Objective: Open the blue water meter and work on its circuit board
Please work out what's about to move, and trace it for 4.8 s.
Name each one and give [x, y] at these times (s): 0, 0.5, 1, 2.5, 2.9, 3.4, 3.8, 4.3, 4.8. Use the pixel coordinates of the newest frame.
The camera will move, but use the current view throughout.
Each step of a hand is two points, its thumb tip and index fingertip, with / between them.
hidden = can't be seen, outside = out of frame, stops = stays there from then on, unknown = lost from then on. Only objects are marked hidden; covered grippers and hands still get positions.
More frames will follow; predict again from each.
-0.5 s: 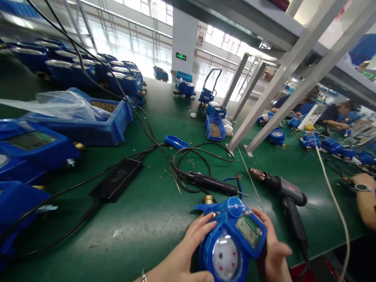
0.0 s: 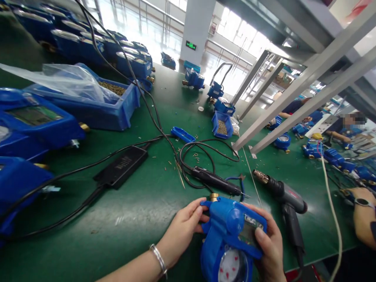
blue water meter: [230, 243] [226, 242] [226, 238] [229, 231] [229, 232] [213, 222] [216, 230] [217, 228] [218, 227]
blue meter cover with window: [246, 226] [233, 214] [228, 210] [232, 214] [232, 213] [216, 195] [215, 197] [211, 199] [211, 200]
left hand: [205, 205]/[209, 201] [221, 242]/[219, 191] [228, 261]/[228, 197] [227, 242]/[224, 197] [226, 239]/[226, 197] [204, 241]/[220, 187] [216, 232]/[230, 187] [201, 232]/[225, 187] [204, 233]/[225, 185]
right hand: [254, 229]/[250, 210] [246, 234]/[244, 199] [229, 241]/[227, 197] [236, 243]/[245, 215] [243, 258]/[244, 197] [216, 233]/[231, 189] [210, 230]/[226, 188] [208, 230]/[219, 189] [211, 227]/[221, 192]

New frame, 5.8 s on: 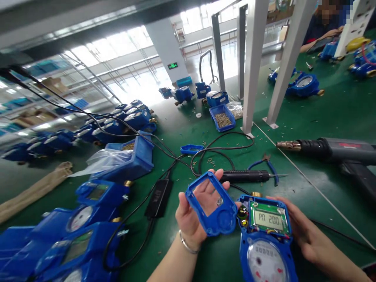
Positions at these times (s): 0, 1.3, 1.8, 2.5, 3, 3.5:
blue water meter: [264, 243] [273, 257] [273, 257] [273, 257] [250, 233] [242, 232]
blue meter cover with window: [211, 204] [232, 257] [250, 273] [329, 192] [295, 169] hidden
left hand: [179, 190]/[214, 172] [185, 231]/[231, 200] [202, 250]/[253, 205] [215, 199]/[219, 196] [230, 233]/[236, 211] [229, 256]/[233, 203]
right hand: [310, 255]/[276, 202] outside unknown

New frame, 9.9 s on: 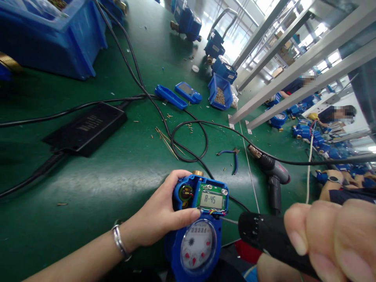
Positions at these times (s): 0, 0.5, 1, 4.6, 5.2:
black electric screwdriver: [245, 169] [232, 148] [227, 168] stops
left hand: [202, 212]/[194, 181] [200, 210]/[193, 179] [194, 203]/[193, 177] [196, 188]/[188, 186] [201, 184]/[194, 185]

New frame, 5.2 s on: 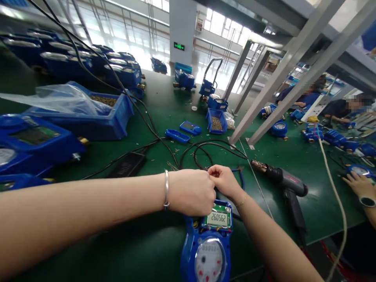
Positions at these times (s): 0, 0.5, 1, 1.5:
right hand: [203, 174]/[205, 175] [212, 242]/[218, 197] [210, 243]/[214, 203] [209, 241]/[212, 202]

